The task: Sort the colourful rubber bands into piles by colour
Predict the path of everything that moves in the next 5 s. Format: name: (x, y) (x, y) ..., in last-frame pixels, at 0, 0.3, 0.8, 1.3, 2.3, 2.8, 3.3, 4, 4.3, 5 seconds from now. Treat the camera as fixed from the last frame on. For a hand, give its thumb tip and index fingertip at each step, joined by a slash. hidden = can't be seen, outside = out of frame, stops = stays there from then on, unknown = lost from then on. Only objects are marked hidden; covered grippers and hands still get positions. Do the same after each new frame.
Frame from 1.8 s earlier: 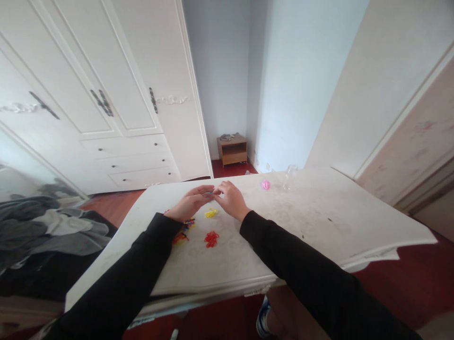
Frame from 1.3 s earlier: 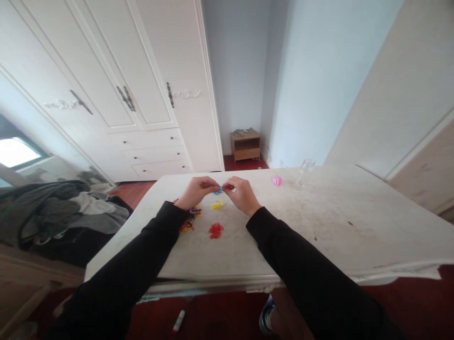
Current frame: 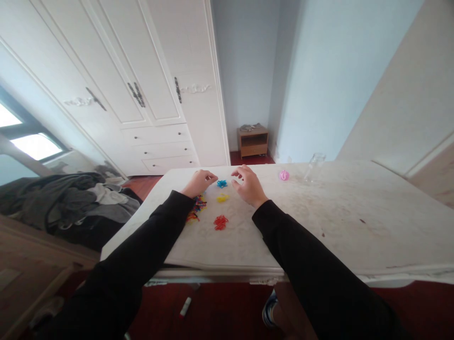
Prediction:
left hand: (216, 178)/(216, 181) (202, 181)/(200, 183) (201, 193)/(199, 194) (200, 188)/(198, 190) (207, 190)/(204, 189) (205, 186)/(207, 188) (221, 185)/(221, 189) (225, 187)/(225, 189) (225, 188)/(225, 184) (226, 187)/(223, 188)
right hand: (234, 181)/(232, 179) (235, 181)/(232, 180) (234, 183)/(231, 182) (234, 184)/(232, 184) (235, 186)/(232, 188) (235, 186)/(233, 187) (225, 186)/(227, 186) (230, 185)/(230, 187) stops

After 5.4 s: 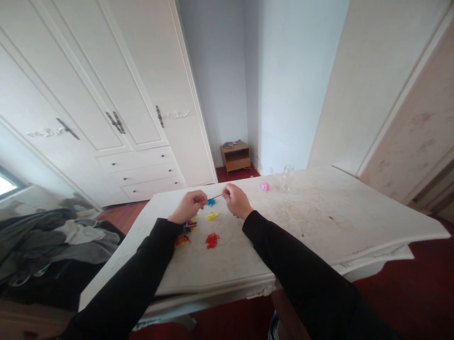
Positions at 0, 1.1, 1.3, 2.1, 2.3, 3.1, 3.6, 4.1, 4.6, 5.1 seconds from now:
black rubber band: (216, 196) (213, 199) (215, 191) (235, 204) (236, 208) hidden hidden hidden hidden hidden
left hand: (207, 202)/(205, 204) (211, 202)/(209, 203) (202, 197)/(201, 199) (216, 203)/(212, 198) (217, 204)/(213, 200) (223, 211)/(219, 203) (222, 211)/(220, 205) (222, 210)/(218, 209) stops
right hand: (226, 193)/(227, 196) (218, 200)/(219, 202) (226, 191)/(226, 194) (237, 204)/(236, 204) (239, 207)/(237, 207) (221, 210)/(219, 209) (221, 208)/(220, 209) (221, 206)/(222, 207) stops

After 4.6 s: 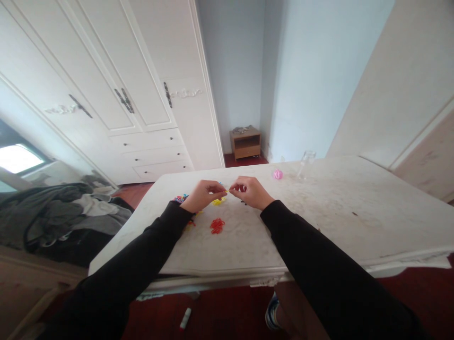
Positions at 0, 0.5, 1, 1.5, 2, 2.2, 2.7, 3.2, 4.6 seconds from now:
yellow rubber band: (228, 191) (228, 190) (247, 176) (237, 181) (232, 187) (226, 190) (223, 196) (223, 197) (224, 190)
left hand: (230, 195)/(225, 194) (230, 194)/(225, 194) (219, 187)/(215, 189) (214, 192)/(213, 194) (219, 194)/(220, 188) (224, 197)/(224, 187) (227, 199)/(228, 188) (228, 202)/(228, 190) (226, 192)/(221, 193)
right hand: (230, 191)/(230, 193) (231, 190)/(232, 193) (245, 176)/(245, 180) (238, 181)/(237, 185) (234, 187)/(234, 190) (229, 193)/(228, 194) (226, 198)/(223, 199) (225, 198)/(224, 200) (230, 190)/(230, 193)

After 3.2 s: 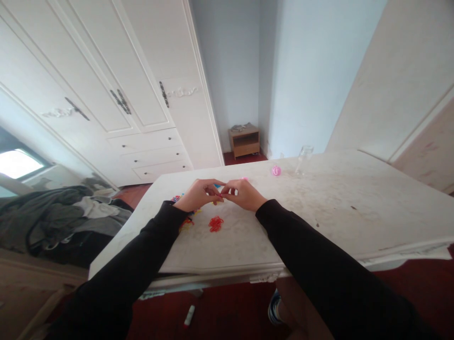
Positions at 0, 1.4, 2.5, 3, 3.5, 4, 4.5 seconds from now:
yellow rubber band: (221, 195) (222, 188) (218, 183) (214, 184) (215, 189) (218, 191) (218, 197)
pink rubber band: (222, 195) (225, 187) (226, 181) (246, 176) (245, 180) hidden hidden
left hand: (225, 199)/(226, 188) (223, 190)/(219, 191) (220, 187)/(217, 190) (218, 185)/(215, 186) (220, 188)/(217, 190) (218, 192)/(218, 191) (219, 199)/(220, 195)
right hand: (223, 196)/(221, 198) (227, 187)/(227, 191) (235, 179)/(236, 181) (248, 178)/(247, 179) stops

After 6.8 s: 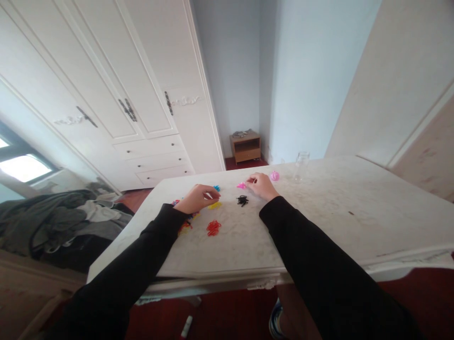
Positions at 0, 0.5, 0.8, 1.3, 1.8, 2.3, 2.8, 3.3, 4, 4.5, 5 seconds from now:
small tangle of rubber bands: hidden hidden hidden hidden hidden (197, 203) (198, 197) (202, 194) (207, 194) stops
left hand: (219, 199)/(218, 199) (220, 200)/(219, 200) (219, 200)/(219, 200) (214, 193)/(213, 192) (196, 196)/(195, 196) (197, 203)/(196, 203) (199, 196)/(197, 197) (202, 195)/(201, 195) (207, 196)/(208, 194) stops

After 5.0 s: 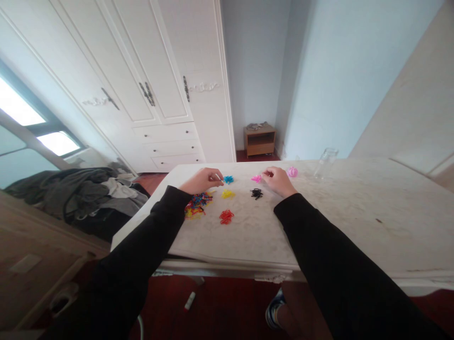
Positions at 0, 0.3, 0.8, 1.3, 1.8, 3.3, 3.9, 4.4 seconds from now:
small tangle of rubber bands: (223, 183) (223, 183) (224, 186) (227, 188) (229, 188) (233, 183) stops
left hand: (224, 185)/(223, 183) (224, 185)/(222, 183) (226, 186)/(222, 183) (229, 189)/(227, 189) (234, 188)/(230, 188) (232, 183)/(232, 181) (233, 184)/(231, 183) (232, 183)/(231, 185)
right hand: (263, 175)/(262, 179) (263, 175)/(262, 179) (263, 175)/(262, 179) (260, 176)/(260, 180) (234, 189)/(233, 189) (237, 182)/(238, 186) stops

